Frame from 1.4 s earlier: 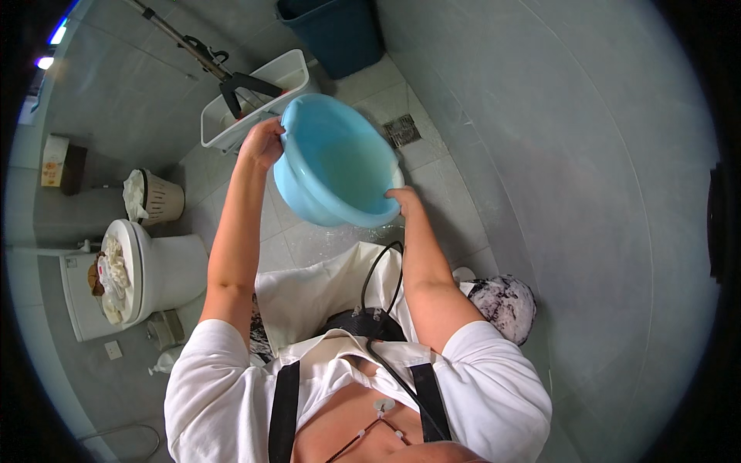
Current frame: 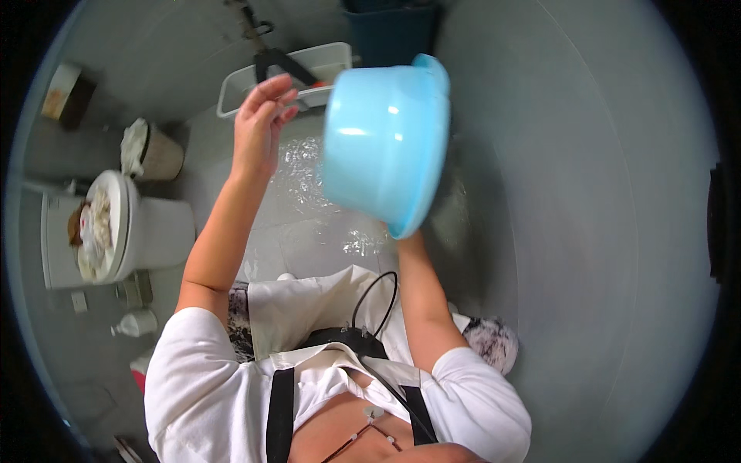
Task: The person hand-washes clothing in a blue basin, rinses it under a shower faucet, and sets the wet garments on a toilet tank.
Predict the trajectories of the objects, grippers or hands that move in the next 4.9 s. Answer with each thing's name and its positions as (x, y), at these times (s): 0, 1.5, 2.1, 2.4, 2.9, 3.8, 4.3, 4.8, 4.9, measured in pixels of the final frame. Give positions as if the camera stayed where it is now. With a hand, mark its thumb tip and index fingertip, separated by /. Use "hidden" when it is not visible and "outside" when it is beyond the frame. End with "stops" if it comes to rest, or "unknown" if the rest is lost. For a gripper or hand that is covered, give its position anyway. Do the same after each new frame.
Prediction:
blue plastic basin: (386, 145) (425, 86) (147, 159) (102, 323) (128, 410) (156, 400) (152, 400) (138, 411) (138, 411)
left hand: (283, 108)/(289, 82) (143, 261)/(148, 239) (113, 425)/(107, 410) outside outside outside outside unknown
right hand: (390, 191)/(379, 189) (469, 211)/(445, 217) (257, 193)/(281, 173) (145, 338)/(155, 308) (132, 407)/(134, 389) (155, 392)/(156, 382) (144, 382)/(147, 374) unknown

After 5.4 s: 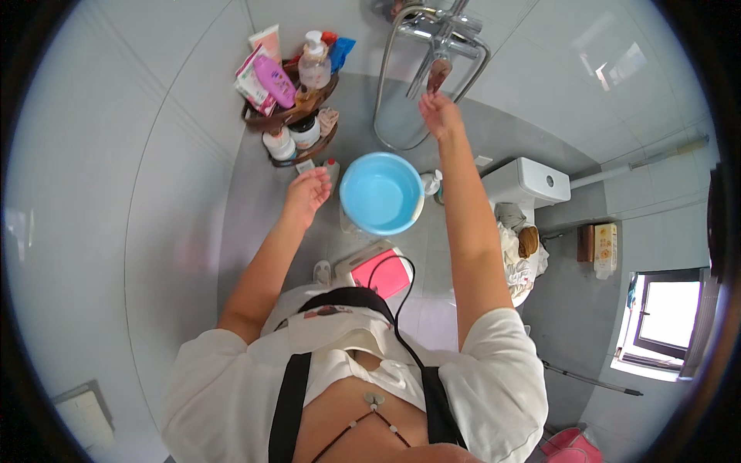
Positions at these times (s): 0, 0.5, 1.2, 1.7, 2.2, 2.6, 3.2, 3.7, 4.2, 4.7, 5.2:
white garment with red tag: (523, 270) (523, 270) (523, 270) (523, 270) (523, 270) (523, 270) (523, 270) (523, 270) (523, 270) (523, 270) (507, 270)
left hand: (320, 182)/(324, 171) (307, 221)/(311, 207) (294, 299)/(294, 285) (304, 318)/(306, 303) (280, 359)/(279, 345) (304, 368)/(308, 357) (351, 361)/(356, 354) (407, 339)/(411, 332) (429, 291)/(432, 286) (467, 269)/(470, 265) (480, 269)/(481, 266)
right hand: (431, 94)/(432, 89) (427, 90)/(428, 84) (490, 191)/(486, 184) (492, 358)/(496, 353) (471, 368)/(477, 356) (439, 375)/(440, 364) (474, 372)/(473, 364) (505, 360)/(503, 353) (519, 328)/(520, 321) (520, 308)/(520, 303) (496, 283)/(498, 278)

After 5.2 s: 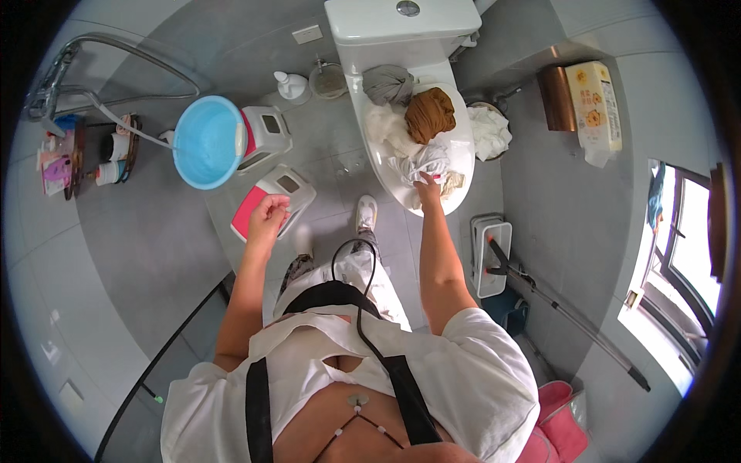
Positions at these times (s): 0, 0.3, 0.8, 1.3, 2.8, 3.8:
white garment with red tag: (424, 162) (429, 160) (360, 178) (260, 225) (187, 297) (165, 171)
left hand: (283, 206)/(287, 200) (307, 194)/(311, 186) (354, 200)/(342, 156) (264, 220)/(253, 202) (178, 287)/(170, 278) (148, 241)/(143, 231)
right hand: (413, 182)/(420, 173) (414, 175)/(419, 172) (374, 215)/(357, 202) (288, 222)/(283, 221) (200, 309)/(177, 280) (158, 162)/(156, 155)

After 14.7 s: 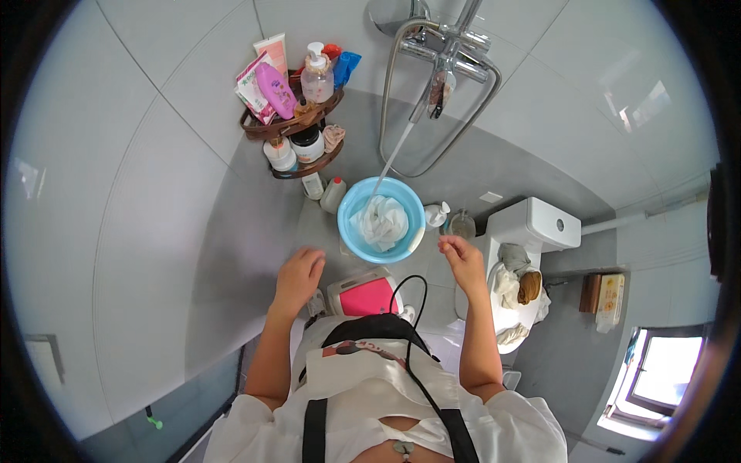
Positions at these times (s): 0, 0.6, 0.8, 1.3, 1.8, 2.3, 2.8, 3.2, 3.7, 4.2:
left hand: (322, 263)/(322, 255) (335, 244)/(334, 234) (340, 242)/(338, 233) (365, 244)/(367, 234) (370, 241)/(369, 222) (368, 233)/(367, 232) (377, 219)/(375, 210) (372, 221)/(370, 215) (375, 240)/(378, 223) (373, 233)/(373, 223)
right hand: (445, 245)/(443, 240) (402, 236)/(401, 233) (398, 242)/(396, 234) (391, 241)/(383, 221) (380, 240)/(382, 220) (390, 229)/(388, 223) (396, 204)/(397, 199) (402, 210)/(402, 204) (392, 245)/(391, 214) (388, 244)/(384, 216)

